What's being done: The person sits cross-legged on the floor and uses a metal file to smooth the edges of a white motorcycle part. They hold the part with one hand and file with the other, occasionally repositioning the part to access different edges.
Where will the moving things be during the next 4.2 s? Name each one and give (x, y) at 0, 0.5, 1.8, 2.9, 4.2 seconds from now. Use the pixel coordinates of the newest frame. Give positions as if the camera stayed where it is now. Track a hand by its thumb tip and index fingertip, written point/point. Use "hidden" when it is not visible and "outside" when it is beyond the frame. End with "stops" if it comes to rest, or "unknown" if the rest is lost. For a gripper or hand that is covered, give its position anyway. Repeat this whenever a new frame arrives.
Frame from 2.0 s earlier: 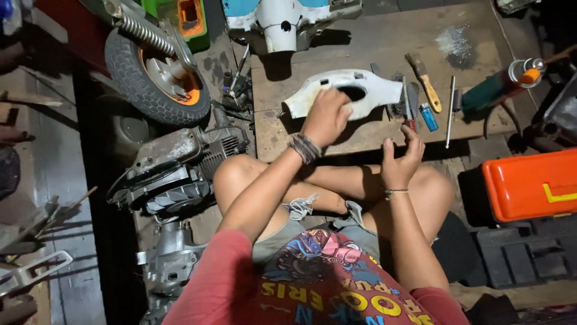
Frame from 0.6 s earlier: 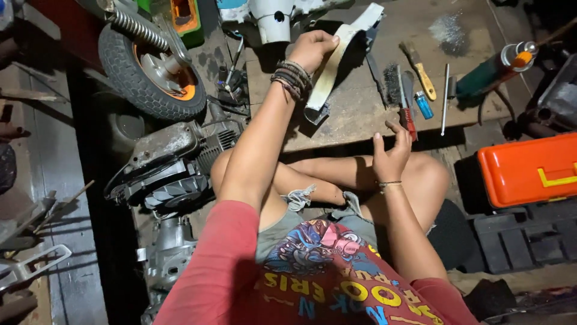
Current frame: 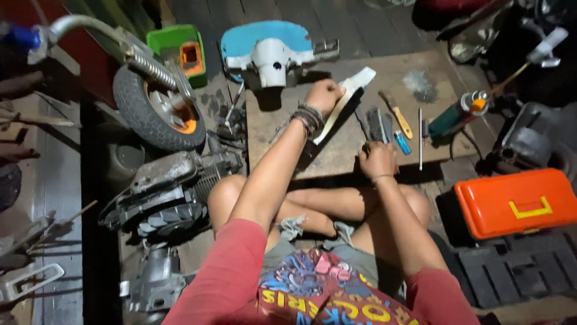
white motorcycle handlebar cover: (341, 105) (319, 116) (312, 115) (324, 112) (321, 107)
flat metal file: (363, 129) (361, 120) (350, 136) (338, 139) (334, 128)
left hand: (341, 93)/(341, 94) (318, 98)/(315, 102) (311, 99)/(310, 104) (330, 99)/(329, 108) (321, 109)/(326, 111)
right hand: (360, 153)/(368, 147) (364, 147)/(374, 145) (353, 153)/(365, 146) (337, 163)/(340, 139) (337, 149)/(334, 125)

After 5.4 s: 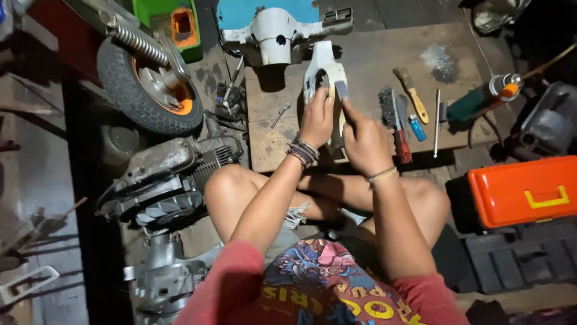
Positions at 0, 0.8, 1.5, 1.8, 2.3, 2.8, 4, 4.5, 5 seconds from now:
flat metal file: (344, 101) (338, 104) (343, 111) (339, 114) (341, 114) (343, 115) (343, 146) (350, 143) (347, 138)
right hand: (349, 128)/(346, 102) (347, 136)/(339, 106) (348, 144)/(342, 112) (346, 144)/(338, 114) (344, 142)/(341, 115) (344, 141)/(342, 116) (346, 170)/(342, 146) (353, 166)/(350, 143) (350, 160)/(347, 138)

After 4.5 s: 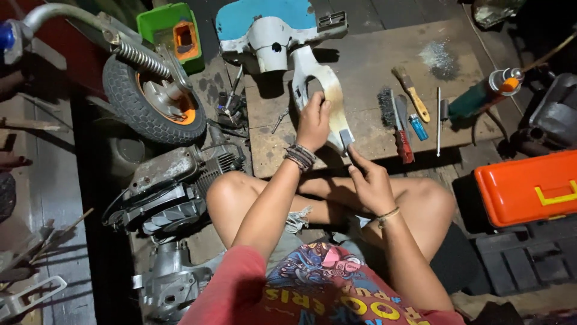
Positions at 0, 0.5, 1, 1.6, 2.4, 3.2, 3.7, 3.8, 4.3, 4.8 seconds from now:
left hand: (326, 102)/(330, 100) (327, 104)/(331, 102) (324, 100)/(327, 99) (339, 99)/(341, 99) (333, 100)/(336, 101) (334, 101)/(335, 102) (333, 101)/(336, 103) (334, 102)/(337, 104) (334, 101)/(336, 104) (329, 101)/(333, 103)
right hand: (352, 170)/(349, 148) (349, 164)/(346, 142) (347, 165)/(345, 142) (349, 164)/(345, 138) (346, 166)/(344, 143) (343, 164)/(340, 139) (340, 170)/(341, 144) (340, 175)/(340, 149) (336, 171)/(339, 143) (341, 167)/(343, 140)

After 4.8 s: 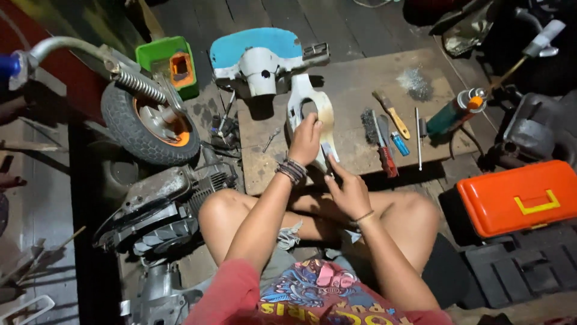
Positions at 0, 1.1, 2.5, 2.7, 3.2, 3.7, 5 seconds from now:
left hand: (316, 120)/(320, 122) (319, 121)/(323, 121) (323, 138)/(317, 126) (322, 135)/(317, 129) (320, 135)/(319, 130) (320, 135)/(320, 128) (322, 149)/(316, 127)

